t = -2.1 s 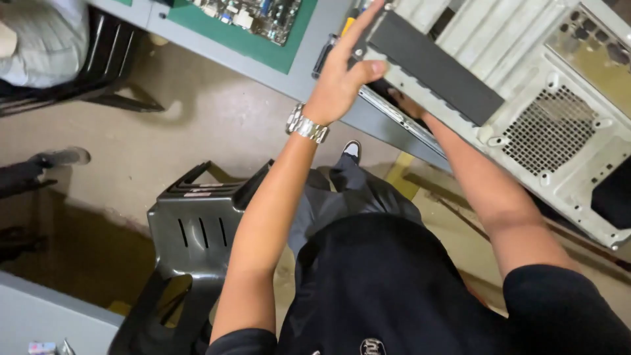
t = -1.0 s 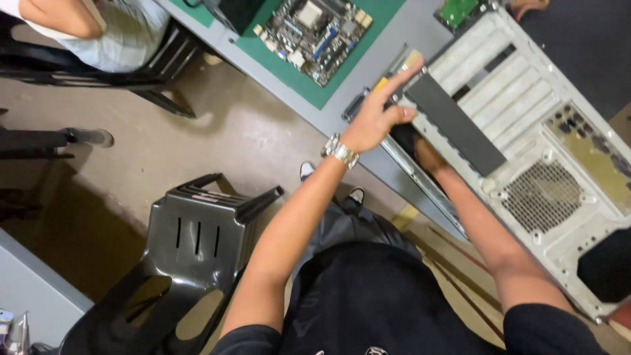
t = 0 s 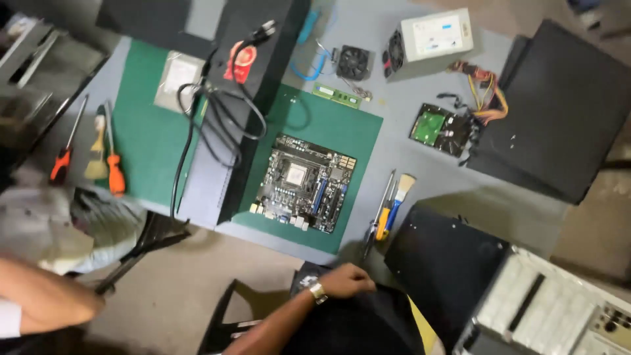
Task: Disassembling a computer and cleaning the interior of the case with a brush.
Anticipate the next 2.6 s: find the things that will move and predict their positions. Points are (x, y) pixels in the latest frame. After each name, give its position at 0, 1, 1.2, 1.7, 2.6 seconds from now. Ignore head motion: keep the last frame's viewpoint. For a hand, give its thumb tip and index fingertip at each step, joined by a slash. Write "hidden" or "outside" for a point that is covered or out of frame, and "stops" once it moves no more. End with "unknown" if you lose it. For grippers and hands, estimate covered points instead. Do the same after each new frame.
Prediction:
left hand: (376, 281)/(370, 285) (362, 271)/(367, 269) (357, 259)/(361, 255) (307, 114)/(312, 112) (355, 321)/(349, 339)
right hand: outside/(418, 347) (365, 278)/(371, 275) (361, 285)/(369, 281) (378, 308)/(376, 306) (474, 323)/(471, 322)

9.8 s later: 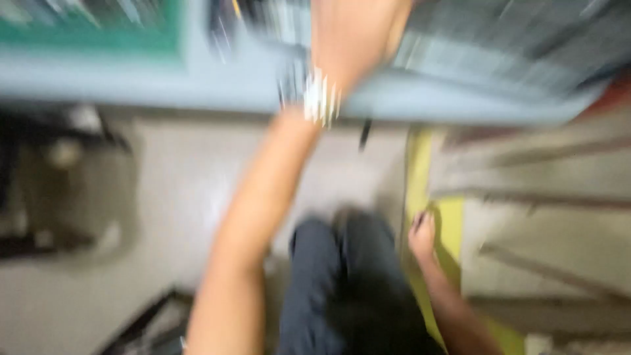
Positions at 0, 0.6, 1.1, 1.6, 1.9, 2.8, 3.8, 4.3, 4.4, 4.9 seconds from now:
computer case: (483, 44) outside outside outside outside hidden outside outside outside outside
left hand: (402, 11)/outside (404, 33)/(397, 10) unknown
right hand: (415, 212)/(417, 210) (410, 230)/(395, 232) unknown

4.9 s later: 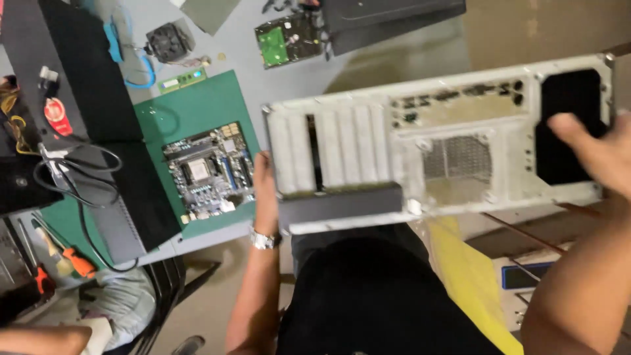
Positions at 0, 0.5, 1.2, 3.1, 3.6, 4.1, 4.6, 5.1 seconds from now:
computer case: (439, 148) (450, 174) (432, 115) (424, 118) stops
gray power supply with cables: (209, 14) (209, 14) hidden outside outside outside outside (205, 51)
left hand: (270, 156)/(273, 150) (298, 190)/(298, 188) (316, 175)/(320, 181) (228, 107)/(222, 99) (198, 17)/outside (208, 0)/outside (166, 36)/(138, 3) (191, 134)/(155, 122)
right hand: (566, 113)/(578, 113) (617, 193)/(596, 199) (562, 141)/(530, 145) outside unknown

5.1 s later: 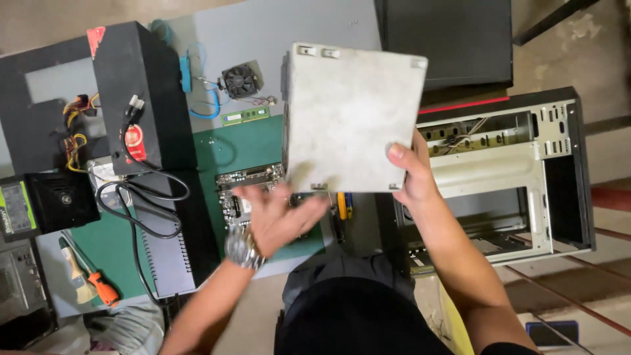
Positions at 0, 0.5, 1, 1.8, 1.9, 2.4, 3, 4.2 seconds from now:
gray power supply with cables: (353, 118) (383, 203) (423, 209) (423, 232) (423, 230) (459, 214) (451, 202) (450, 202)
left hand: (323, 191)/(326, 188) (255, 182)/(327, 159) (354, 208)/(370, 184) (397, 264)/(364, 220) (398, 262)/(364, 220) (437, 247)/(392, 206) (393, 225)/(371, 201) (278, 142)/(276, 137)
right hand: (389, 144)/(382, 119) (419, 235)/(477, 199) (444, 220)/(440, 239) (448, 206)/(461, 181) (459, 216)/(466, 186) (473, 241)/(477, 218) (476, 221)/(483, 204) (367, 266)/(367, 260)

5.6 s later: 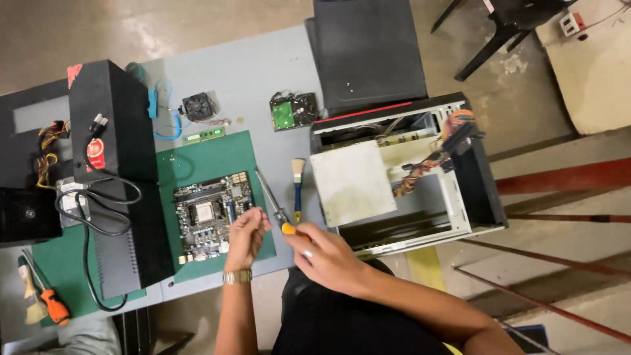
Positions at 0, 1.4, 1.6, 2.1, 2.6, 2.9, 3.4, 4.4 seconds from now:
yellow-handled screwdriver: (292, 230) (440, 218) (446, 220) (467, 210) (456, 193) (441, 182) (445, 155) (372, 130)
small screw: hidden (369, 251) (377, 253) (398, 235) (391, 223) (378, 215) (374, 185) hidden
left hand: (258, 214)/(261, 210) (368, 252)/(370, 245) (374, 254)/(374, 246) (400, 238)/(398, 229) (391, 225)/(392, 218) (378, 217)/(380, 207) (333, 191)/(298, 176) (341, 210)/(339, 210)
right hand: (300, 244)/(289, 238) (441, 223)/(422, 217) (448, 220)/(429, 216) (464, 215)/(453, 209) (451, 197)/(437, 192) (432, 190)/(424, 181) (421, 165)/(421, 152) (363, 161)/(360, 145)

